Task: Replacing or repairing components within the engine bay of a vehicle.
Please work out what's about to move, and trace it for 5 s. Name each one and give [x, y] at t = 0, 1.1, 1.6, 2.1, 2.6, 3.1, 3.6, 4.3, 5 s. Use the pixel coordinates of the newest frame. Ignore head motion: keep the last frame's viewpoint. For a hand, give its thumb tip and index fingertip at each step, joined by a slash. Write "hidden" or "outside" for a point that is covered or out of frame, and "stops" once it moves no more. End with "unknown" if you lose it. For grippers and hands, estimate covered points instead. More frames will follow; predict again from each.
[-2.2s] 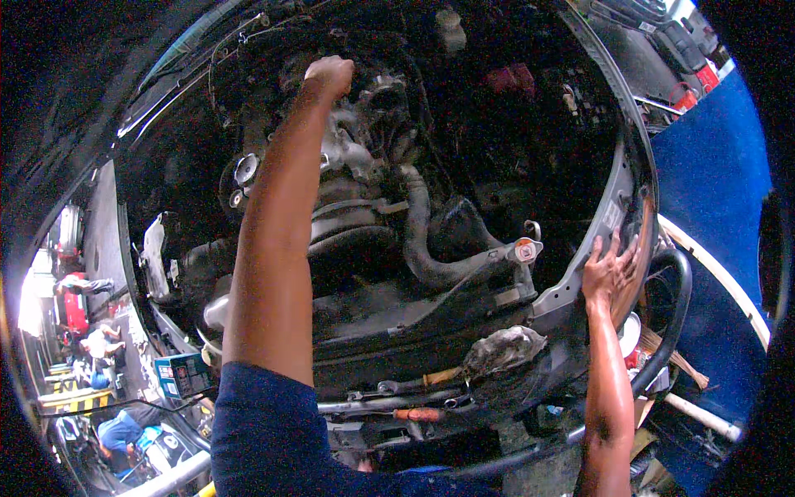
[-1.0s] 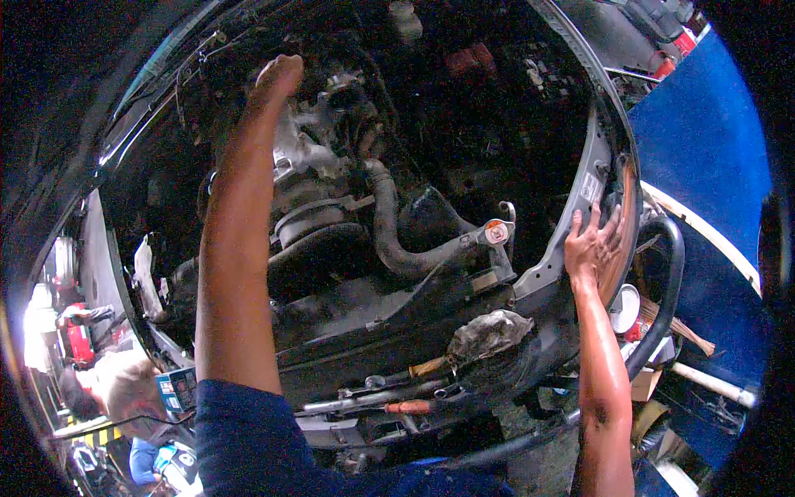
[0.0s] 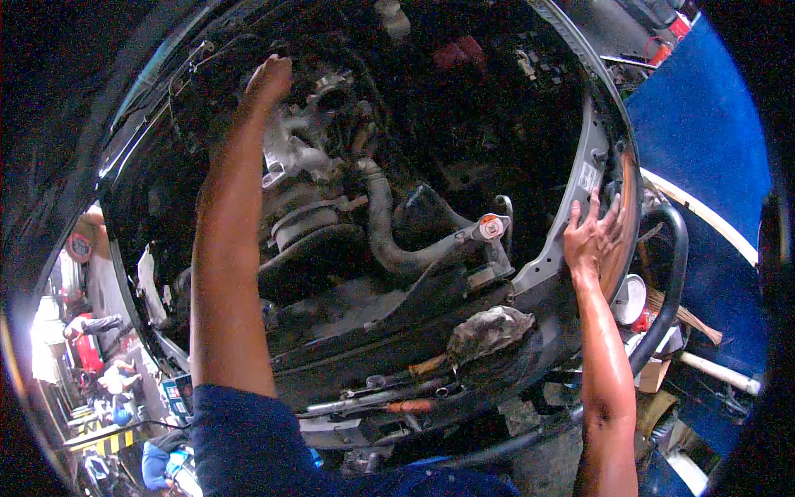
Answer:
long steel bolt: hidden hidden hidden hidden hidden hidden [395, 90] [465, 131] hidden
left hand: [289, 70]/[287, 69] [286, 73]/[283, 71] [286, 72]/[286, 68] [287, 73]/[284, 68] [297, 88]/[301, 80] [299, 83]/[304, 69] [380, 95]/[389, 74] [464, 131]/[450, 122] [267, 129]/[274, 119]

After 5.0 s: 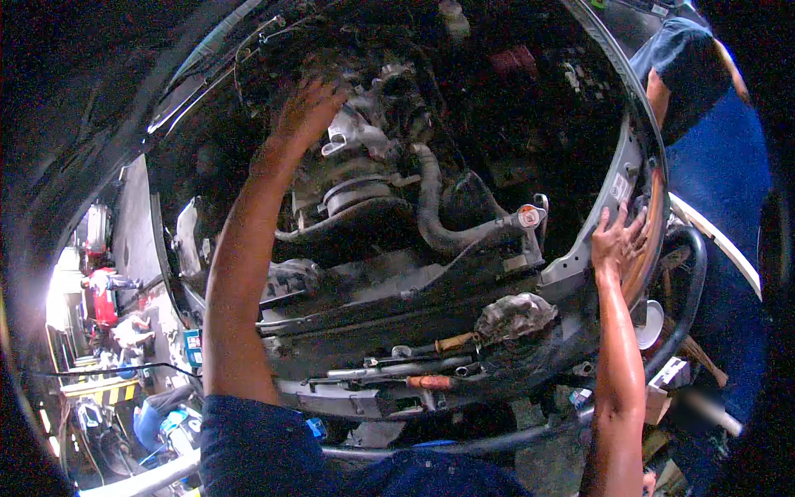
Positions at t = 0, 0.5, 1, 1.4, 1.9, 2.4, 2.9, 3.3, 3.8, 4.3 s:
left hand: [332, 104]/[339, 96] [345, 92]/[347, 80] [345, 93]/[314, 69] [334, 56]/[306, 45] [340, 64]/[311, 43] [342, 55]/[310, 40] [345, 51]/[311, 38] [323, 36]/[294, 25] [318, 38]/[309, 24] [323, 30]/[306, 18]

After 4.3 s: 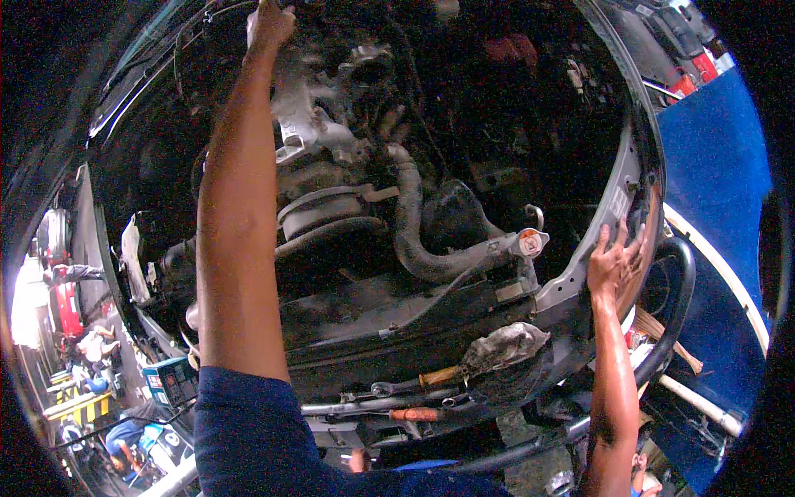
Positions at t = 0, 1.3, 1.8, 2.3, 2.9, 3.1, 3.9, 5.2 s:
metal socket wrench: hidden [228, 8] [232, 5] [235, 116] [448, 430] [447, 425] [441, 409] [521, 105]
left hand: [282, 6]/outside outside outside [225, 115]/[197, 109] [452, 432]/[431, 425] [433, 461]/[419, 458] outside [305, 194]/[283, 181]
right hand: [609, 228]/[626, 214] [608, 229]/[626, 216] [608, 230]/[626, 215] [602, 224]/[621, 213] [470, 417]/[457, 401] [451, 423]/[437, 417] [439, 414]/[436, 407] [513, 106]/[512, 111]

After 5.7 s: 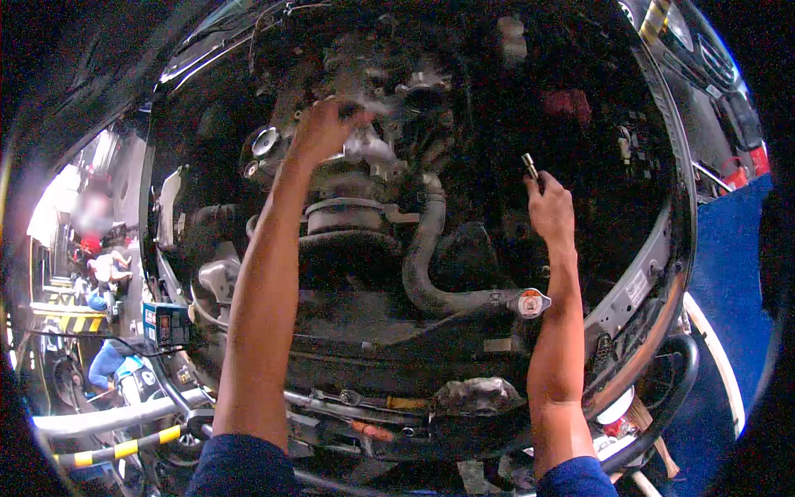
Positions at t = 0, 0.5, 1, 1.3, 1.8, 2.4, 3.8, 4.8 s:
metal socket wrench: [532, 169] [518, 171] [481, 196] [472, 203] stops
long steel bolt: hidden hidden hidden [353, 123] [349, 120] [342, 126] [332, 124] [330, 124]
left hand: [365, 109]/[350, 100] [367, 121]/[357, 114] [371, 118]/[353, 109] [373, 120]/[350, 113] [370, 119]/[343, 119] [368, 117]/[351, 112] [340, 111]/[335, 107] [317, 99]/[336, 103]
right hand: [531, 176]/[540, 174] [516, 179]/[527, 175] [476, 206]/[484, 205] [471, 209]/[480, 206] stops

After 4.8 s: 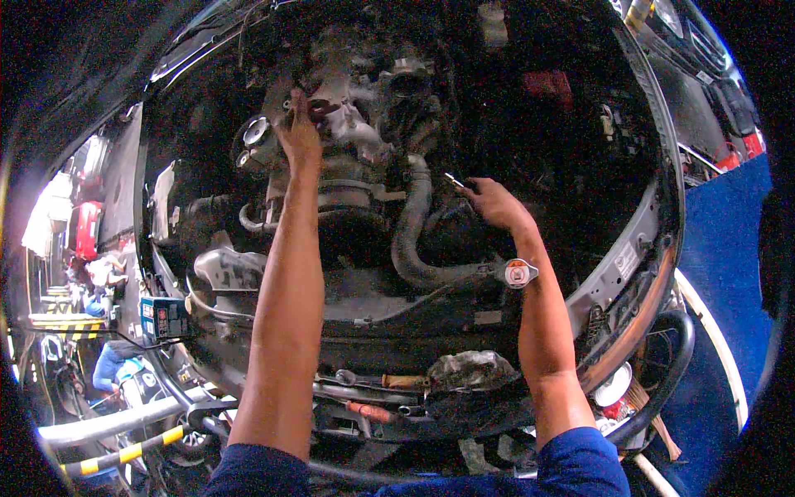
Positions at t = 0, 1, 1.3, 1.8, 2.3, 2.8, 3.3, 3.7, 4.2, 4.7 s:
long steel bolt: [318, 112] [508, 160] [547, 177] hidden hidden hidden hidden hidden hidden hidden
left hand: [305, 89]/[323, 93] [468, 73]/[475, 50] [533, 174]/[543, 175] [365, 63]/[346, 55] [355, 69]/[330, 64] [359, 69]/[336, 63] [361, 71]/[331, 67] [356, 71]/[330, 69] [362, 68]/[336, 66] [359, 64]/[330, 60]
right hand: [457, 189]/[463, 186] [454, 192]/[458, 191] [458, 199]/[451, 189] [467, 204]/[463, 198] [473, 206]/[471, 197] [477, 210]/[467, 194] stops

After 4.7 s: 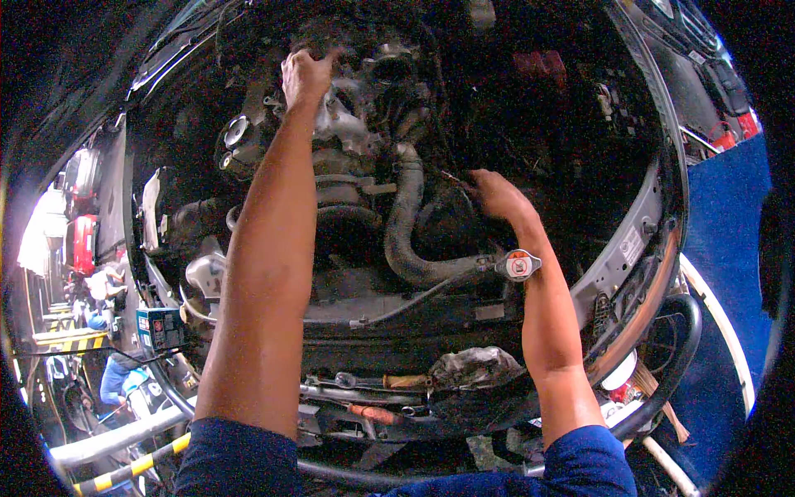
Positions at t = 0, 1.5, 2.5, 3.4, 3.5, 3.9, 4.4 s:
long steel bolt: hidden hidden [320, 59] [325, 57] [322, 57] [312, 47] [461, 53]
left hand: [341, 54]/[311, 52] [331, 49]/[308, 52] [340, 58]/[313, 55] [340, 55]/[316, 50] [333, 56]/[311, 52] [320, 46]/[306, 42] [438, 38]/[416, 22]

